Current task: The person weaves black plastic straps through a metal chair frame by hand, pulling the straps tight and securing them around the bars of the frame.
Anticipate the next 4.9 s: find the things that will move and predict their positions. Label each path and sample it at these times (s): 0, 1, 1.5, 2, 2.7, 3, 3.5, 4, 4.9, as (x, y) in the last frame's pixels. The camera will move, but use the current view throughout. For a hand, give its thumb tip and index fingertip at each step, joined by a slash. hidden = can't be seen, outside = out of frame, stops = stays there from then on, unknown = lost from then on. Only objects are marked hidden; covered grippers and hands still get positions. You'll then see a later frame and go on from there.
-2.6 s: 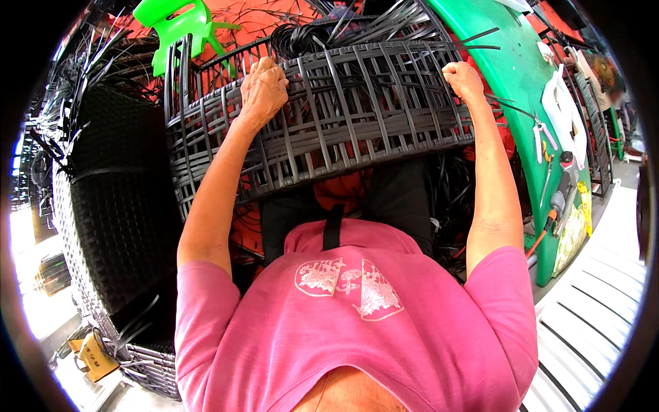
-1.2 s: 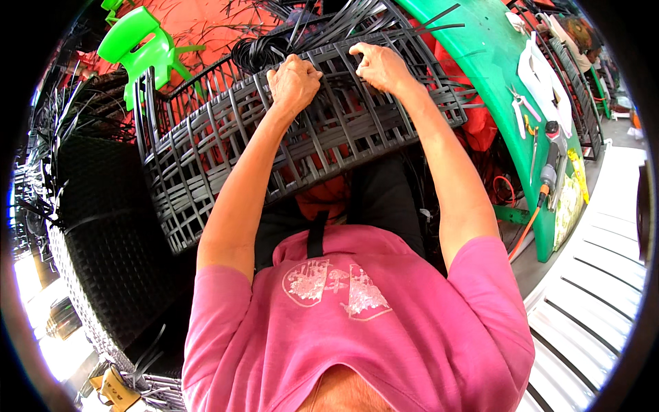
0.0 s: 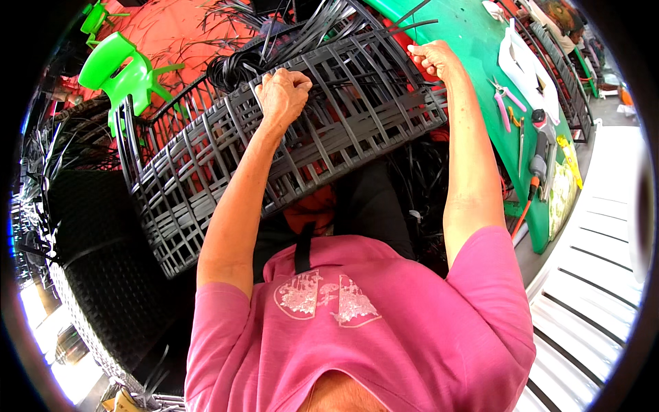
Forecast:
metal chair frame with black woven straps: (288, 134) (271, 140) (243, 161) (226, 174) (239, 163) (261, 151) (273, 147) (271, 154) (268, 153)
black plastic weaving strap: (396, 54) (437, 57) hidden hidden hidden hidden hidden hidden hidden
left hand: (308, 85)/(305, 83) (327, 105)/(317, 89) (218, 170)/(180, 161) (200, 227)/(164, 211) (213, 250)/(187, 223) (215, 249)/(180, 221) (211, 250)/(170, 226) (290, 230)/(245, 188) (293, 224)/(256, 189)
right hand: (407, 47)/(414, 55) (426, 52)/(425, 51) (279, 136)/(272, 98) (257, 213)/(233, 176) (250, 204)/(225, 178) (285, 169)/(274, 132) (331, 120)/(324, 98) (342, 162)/(345, 138) (337, 146)/(336, 131)

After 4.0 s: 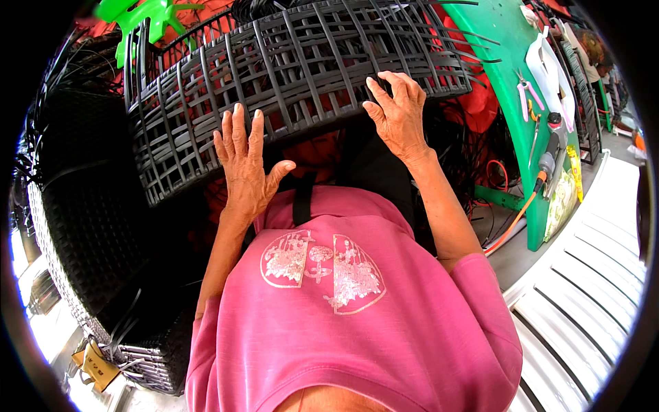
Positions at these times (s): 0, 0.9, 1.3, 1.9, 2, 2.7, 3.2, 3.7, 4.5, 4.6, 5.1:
left hand: (298, 163)/(257, 110) (301, 159)/(268, 116) (303, 159)/(271, 117) (304, 158)/(271, 117) (303, 158)/(270, 117) (304, 159)/(271, 118) stops
right hand: (364, 105)/(371, 83) (362, 88)/(363, 74) (359, 93)/(362, 81) (360, 91)/(364, 84) (361, 90)/(364, 81) (356, 69)/(362, 66) (352, 52)/(351, 38) (349, 47)/(354, 46) (346, 29)/(344, 25) (348, 27)/(343, 20) (350, 26)/(338, 7)

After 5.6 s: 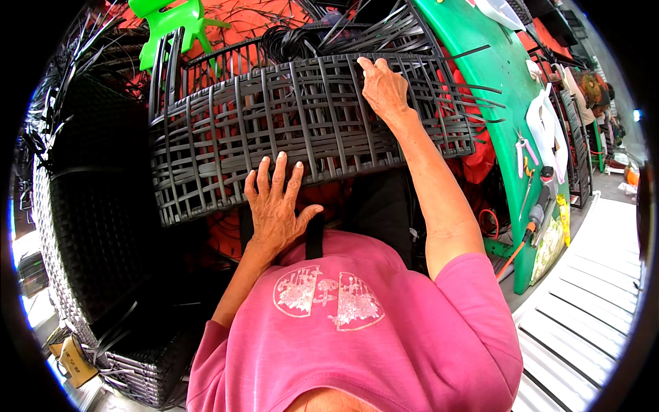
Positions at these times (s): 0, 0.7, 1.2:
metal chair frame with black woven straps: (311, 122) (322, 129) (343, 118)
right hand: (370, 76)/(362, 59) (386, 79)/(388, 66) (425, 238)/(422, 234)

